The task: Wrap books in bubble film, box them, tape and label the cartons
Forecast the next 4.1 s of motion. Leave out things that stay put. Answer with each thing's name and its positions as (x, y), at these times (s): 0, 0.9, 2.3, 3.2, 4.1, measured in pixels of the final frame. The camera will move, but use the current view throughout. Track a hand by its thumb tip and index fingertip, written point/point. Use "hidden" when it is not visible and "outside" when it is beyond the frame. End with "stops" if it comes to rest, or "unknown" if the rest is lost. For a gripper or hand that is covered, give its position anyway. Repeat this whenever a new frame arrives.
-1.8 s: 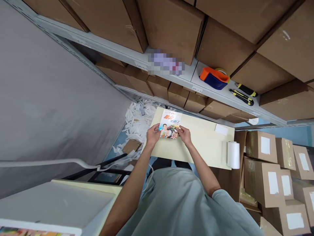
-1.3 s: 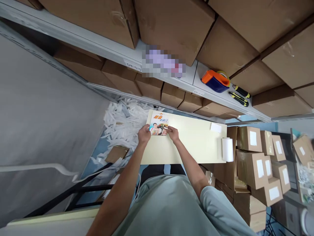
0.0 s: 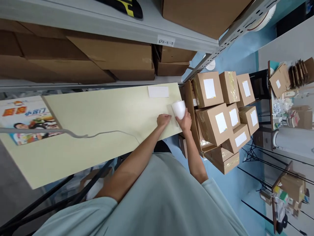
paperback book with colorful cover: (28, 119) (28, 119) (28, 119) (28, 119) (47, 111)
roll of bubble film: (179, 110) (109, 134) (176, 110) (178, 111) (180, 113)
left hand: (171, 116)/(170, 117) (78, 142)/(77, 144) (150, 125)/(150, 119) (84, 139)/(83, 131) outside/(5, 135)
right hand: (176, 117)/(186, 108) (97, 138)/(117, 123) (175, 122)/(176, 115) (165, 116)/(170, 109) (44, 128)/(57, 119)

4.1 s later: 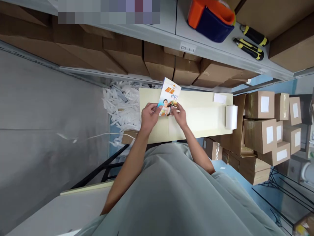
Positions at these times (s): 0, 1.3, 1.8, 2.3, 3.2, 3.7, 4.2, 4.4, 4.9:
paperback book with colorful cover: (169, 98) (179, 120) (193, 119) (199, 117) (199, 117) (198, 117) (194, 118) (194, 117) (200, 118)
left hand: (159, 107)/(159, 107) (170, 124)/(170, 124) (194, 123)/(193, 124) (201, 121)/(202, 120) (200, 120)/(201, 122) (201, 121)/(201, 122) (198, 120)/(198, 120) (199, 119)/(199, 120) (200, 113)/(202, 114)
right hand: (172, 108)/(172, 104) (184, 125)/(182, 122) (193, 119)/(190, 121) (201, 122)/(199, 121) (201, 124)/(201, 123) (196, 123)/(201, 122) unknown

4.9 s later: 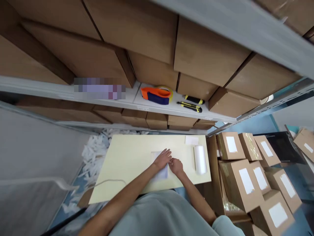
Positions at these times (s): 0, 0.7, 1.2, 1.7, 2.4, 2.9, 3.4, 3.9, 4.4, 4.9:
paperback book with colorful cover: (159, 165) (158, 172) (162, 166) (162, 164) (162, 165) (162, 165) (163, 166) (162, 174) (162, 174) (162, 164)
yellow and black utility knife: (190, 106) (186, 111) (182, 159) (176, 160) (174, 157) (175, 167) (176, 185) (185, 155) (187, 105) (193, 106)
left hand: (168, 158)/(172, 159) (174, 127)/(178, 125) (168, 162)/(167, 161) (170, 161)/(171, 154) (172, 159)/(171, 151) (171, 159)/(171, 151) (173, 159)/(172, 152) (172, 147)/(176, 143) (182, 119)/(186, 116) (154, 168)/(150, 164)
right hand: (170, 162)/(168, 162) (187, 116)/(188, 110) (180, 162)/(183, 158) (175, 164)/(177, 159) (173, 161)/(174, 154) (175, 173)/(176, 163) (178, 195)/(176, 181) (184, 160)/(186, 154) (190, 108)/(188, 105) (168, 163)/(165, 161)

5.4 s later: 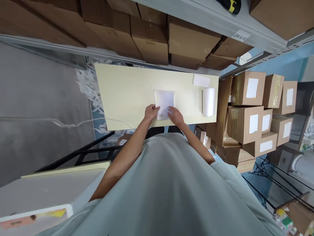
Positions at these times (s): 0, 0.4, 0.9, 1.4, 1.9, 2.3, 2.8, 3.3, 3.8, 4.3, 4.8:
paperback book with colorful cover: (165, 105) (148, 110) (117, 104) (111, 112) (124, 111) (126, 102) (130, 104) (135, 104) (138, 104) (136, 107) (110, 82)
left hand: (159, 107)/(156, 109) (144, 109)/(142, 110) (125, 102)/(124, 100) (127, 99)/(133, 98) (127, 100)/(132, 103) (125, 94)/(132, 96) (129, 101)/(136, 100) (133, 96)/(136, 96) (133, 96)/(137, 94) (129, 101)/(136, 100) unknown
right hand: (169, 112)/(167, 110) (158, 107)/(163, 105) (142, 96)/(145, 99) (135, 97)/(136, 98) (140, 99)/(139, 100) (140, 94)/(139, 94) (137, 99)/(139, 97) (141, 94)/(139, 95) (142, 98)/(140, 94) (139, 100)/(137, 100) (118, 83)/(125, 84)

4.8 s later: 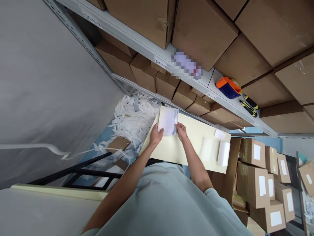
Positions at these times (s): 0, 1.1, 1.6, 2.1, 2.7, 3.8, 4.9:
brown cardboard carton with white label: hidden outside outside outside hidden (203, 129) (205, 146)
right hand: (174, 123)/(175, 124) (127, 190)/(130, 178) outside outside unknown

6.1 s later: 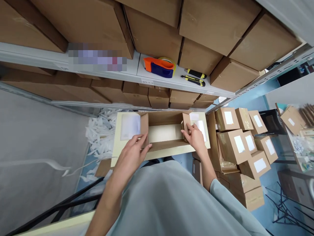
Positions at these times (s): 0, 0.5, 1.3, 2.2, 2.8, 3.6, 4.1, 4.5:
brown cardboard carton with white label: (166, 130) (167, 134) (167, 127) (161, 125) (164, 138) (167, 135) (170, 131) (168, 132)
left hand: (152, 144)/(151, 135) (158, 134)/(139, 121) (157, 126)/(153, 121) (148, 118)/(147, 115) (158, 135)/(157, 130) (158, 132)/(154, 123) (161, 129)/(157, 121) (160, 131)/(164, 127)
right hand: (183, 129)/(184, 125) (191, 121)/(196, 114) (185, 120)/(188, 123) (178, 117)/(179, 118) (185, 131)/(186, 133) (185, 130)/(186, 130) (186, 127)/(185, 127) (184, 128)/(185, 127)

